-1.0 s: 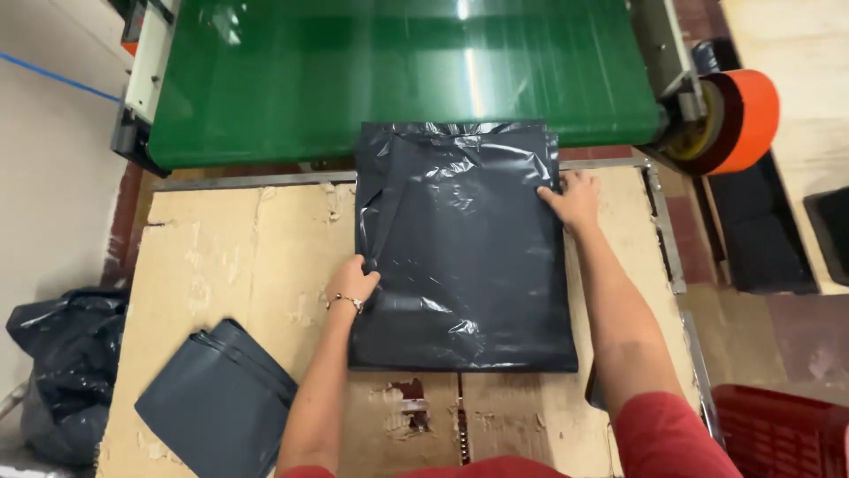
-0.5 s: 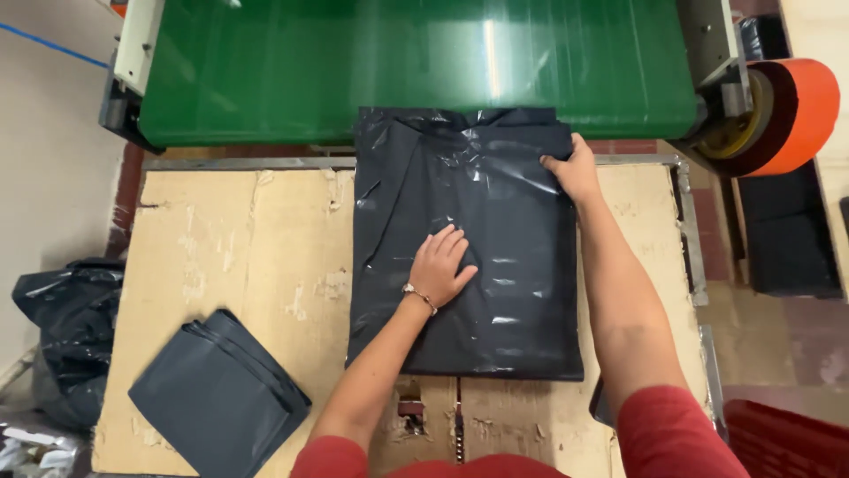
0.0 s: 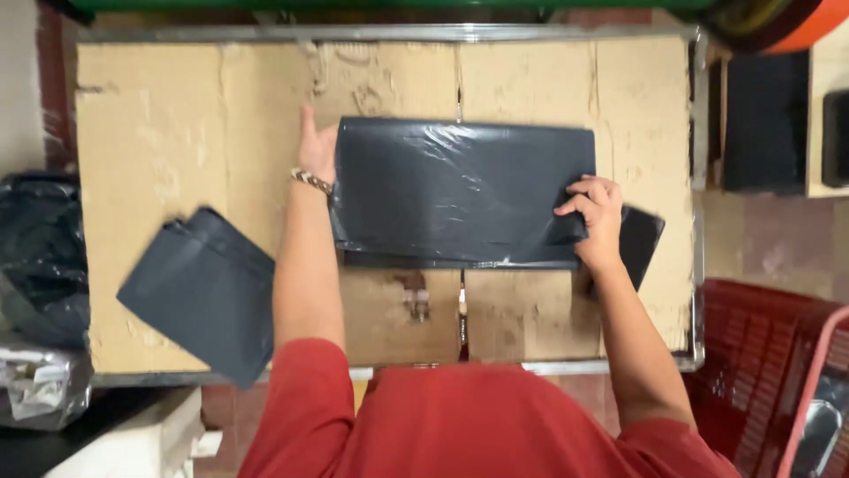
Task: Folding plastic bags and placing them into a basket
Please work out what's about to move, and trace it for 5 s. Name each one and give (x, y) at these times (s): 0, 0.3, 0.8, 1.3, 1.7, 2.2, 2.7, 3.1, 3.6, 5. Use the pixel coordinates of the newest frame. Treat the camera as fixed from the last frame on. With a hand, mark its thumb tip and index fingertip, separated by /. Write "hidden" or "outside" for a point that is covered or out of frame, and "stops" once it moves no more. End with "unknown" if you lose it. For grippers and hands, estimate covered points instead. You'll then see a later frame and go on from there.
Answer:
black plastic bag bundle: (462, 193) (465, 201) (464, 206) (516, 240) (524, 232) (583, 271) (444, 317) (313, 318) (217, 302) outside
stack of folded black plastic bags: (202, 292) (202, 292) (202, 292) (202, 292) (202, 292) (202, 292) (227, 283) (199, 309) (178, 234) hidden
left hand: (306, 109)/(360, 113) (371, 159)/(348, 134) (395, 280)/(388, 283) (448, 190)/(451, 219) (477, 200)/(458, 190) (534, 308)/(525, 286) (132, 277)/(112, 267) (129, 292)/(145, 292) (144, 275)/(134, 266) (515, 451)/(526, 430)
right hand: (557, 209)/(555, 212) (583, 238)/(563, 227) (429, 294)/(424, 244) (538, 300)/(528, 292) (564, 278)/(538, 280) (576, 271)/(597, 273) (475, 331)/(484, 310) (340, 363)/(361, 331) (267, 343)/(283, 327) outside

